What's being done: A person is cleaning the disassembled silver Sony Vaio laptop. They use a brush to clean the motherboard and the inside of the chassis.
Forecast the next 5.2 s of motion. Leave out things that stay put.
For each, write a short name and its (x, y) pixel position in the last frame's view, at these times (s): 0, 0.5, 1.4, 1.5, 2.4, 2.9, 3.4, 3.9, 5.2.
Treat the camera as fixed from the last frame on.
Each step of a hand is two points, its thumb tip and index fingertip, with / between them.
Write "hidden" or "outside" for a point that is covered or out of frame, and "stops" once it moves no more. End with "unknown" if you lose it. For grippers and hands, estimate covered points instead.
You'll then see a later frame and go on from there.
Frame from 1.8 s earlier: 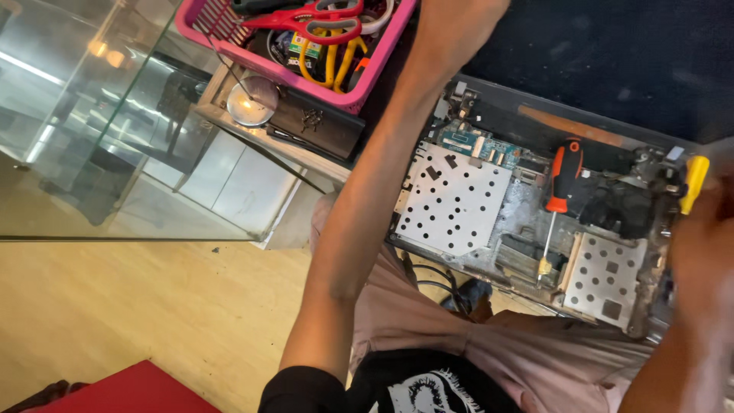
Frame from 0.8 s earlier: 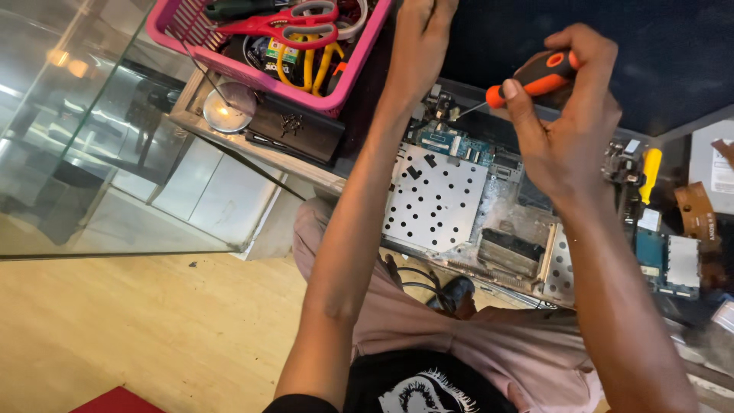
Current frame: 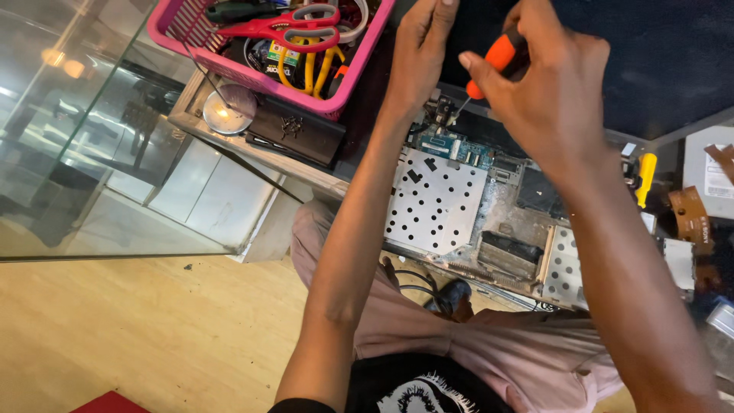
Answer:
orange and black screwdriver: (487, 71) (472, 101) (463, 65) (463, 70) (492, 76) (608, 72) (620, 222) (622, 229) (685, 191)
left hand: (449, 6)/(447, 34) (452, 4)/(444, 35) (474, 108)/(451, 116) (470, 111)/(442, 117) (456, 122)/(452, 109) (469, 137)/(480, 132) (423, 143)/(409, 160) (299, 138)/(293, 147) (507, 296)/(497, 226)
right hand: (464, 65)/(510, 42) (490, 99)/(507, 91) (481, 113)/(502, 22) (468, 122)/(490, 50) (464, 107)/(474, 86) (553, 110)/(569, 84) (586, 250)/(594, 232) (589, 253)/(593, 238) (677, 236)/(687, 206)

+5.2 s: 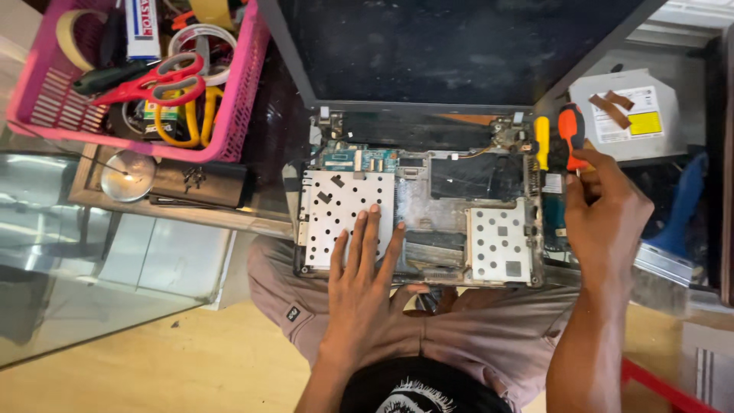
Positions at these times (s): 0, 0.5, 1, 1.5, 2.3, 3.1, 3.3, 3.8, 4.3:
orange and black screwdriver: (572, 149) (558, 157) stops
small blue circuit board: (358, 159) (358, 159) (358, 159) (352, 161) (355, 158) (342, 153) (326, 172) (346, 172) (353, 166)
left hand: (432, 294)/(403, 229) (430, 292)/(399, 233) (425, 298)/(395, 234) (426, 296)/(394, 233) (429, 296)/(401, 234) (404, 276)/(369, 233) (394, 269)/(362, 233) (340, 239)/(323, 214) (343, 237)/(335, 218)
right hand: (578, 192)/(576, 163) (430, 169)/(424, 146) (413, 163)/(413, 144) (400, 168)/(396, 155) (392, 174)/(398, 142) (377, 145)/(358, 139) (365, 164)/(353, 161) (384, 168)/(375, 159) (403, 182)/(377, 182)

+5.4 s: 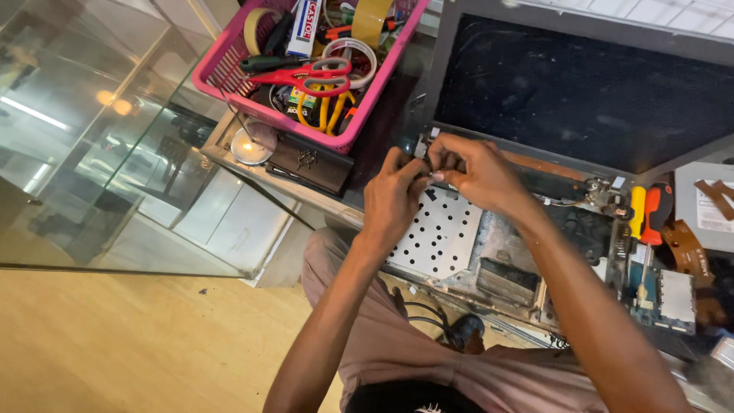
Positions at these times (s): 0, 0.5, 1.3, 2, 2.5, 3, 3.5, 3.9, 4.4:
small blue circuit board: (434, 178) (430, 175) (437, 182) (445, 182) (453, 182) (472, 177) stops
left hand: (431, 186)/(428, 182) (423, 186)/(424, 188) (422, 193)/(423, 184) (414, 180)/(426, 185) (411, 182)/(423, 187) (447, 181)/(465, 158) (453, 179)/(457, 172) (452, 171)/(453, 172) (451, 170)/(455, 172)
right hand: (435, 183)/(434, 175) (436, 176)/(437, 180) (454, 194)/(455, 184) (469, 204)/(462, 185) (470, 211)/(474, 177) (469, 201)/(471, 168) (472, 181)/(472, 162) stops

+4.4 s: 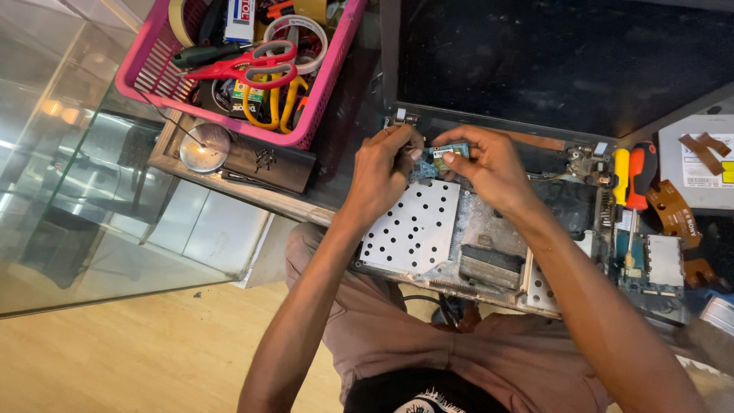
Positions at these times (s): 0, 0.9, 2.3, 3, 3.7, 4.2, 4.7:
left hand: (419, 157)/(422, 158) (418, 171)/(431, 160) (419, 174)/(422, 165) (422, 167)/(430, 163) (409, 171)/(438, 157) (392, 178)/(425, 152) (364, 183)/(366, 176)
right hand: (443, 160)/(437, 145) (442, 164)/(435, 150) (448, 154)/(436, 147) (463, 141)/(444, 140) (453, 166)/(443, 150) (449, 165)/(439, 155) (469, 150)/(458, 138)

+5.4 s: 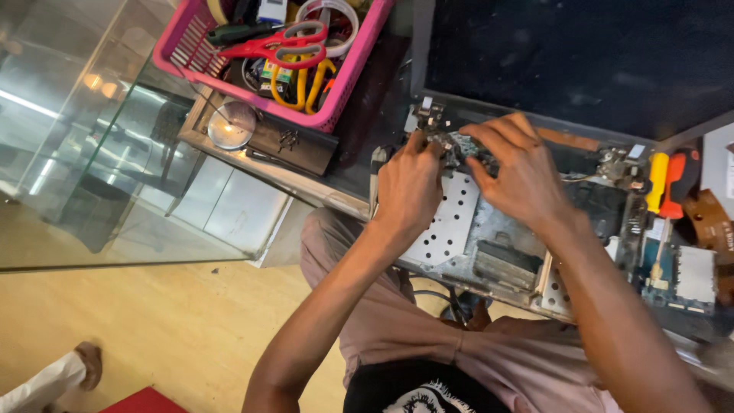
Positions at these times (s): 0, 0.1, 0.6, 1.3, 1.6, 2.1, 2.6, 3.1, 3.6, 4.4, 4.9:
small blue circuit board: (459, 149) (465, 145) (455, 145) (456, 162) (448, 164) (448, 178) (449, 179) (452, 179) (454, 185) (446, 207) (492, 157)
left hand: (439, 172)/(436, 163) (442, 166)/(440, 158) (423, 148)/(448, 133) (446, 143)/(441, 153) (443, 145)/(444, 150) (436, 156)/(438, 165) (436, 157)/(439, 165) (444, 158)/(446, 161) (450, 162)/(448, 168) (443, 156)/(444, 163) (442, 144)/(432, 173)
right hand: (471, 164)/(463, 137) (475, 170)/(465, 133) (482, 143)/(468, 142) (458, 156)/(458, 153) (454, 158)/(457, 156) (450, 165)/(444, 164) (452, 168)/(439, 158) (455, 170)/(454, 168) (457, 171)/(449, 174) (451, 188)/(456, 205) (492, 180)/(488, 171)

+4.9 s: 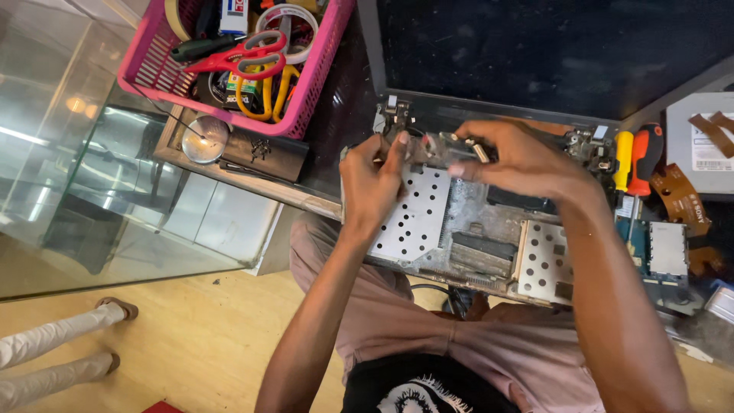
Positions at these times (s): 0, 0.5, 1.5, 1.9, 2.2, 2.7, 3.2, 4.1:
small blue circuit board: (452, 151) (454, 171) (464, 202) (595, 242) outside (723, 181) stops
left hand: (405, 143)/(399, 172) (414, 153)/(424, 155) (426, 171)/(435, 193) (427, 231)/(435, 212) (431, 252)/(445, 232) (431, 256)/(444, 236) (430, 257)/(445, 238) (485, 272)/(481, 217)
right hand: (456, 174)/(454, 165) (456, 151)/(452, 187) (499, 247)/(498, 229) (630, 297)/(643, 284) (726, 242)/(733, 239) (722, 239)/outside (514, 270)/(516, 254) (727, 318)/(730, 295)

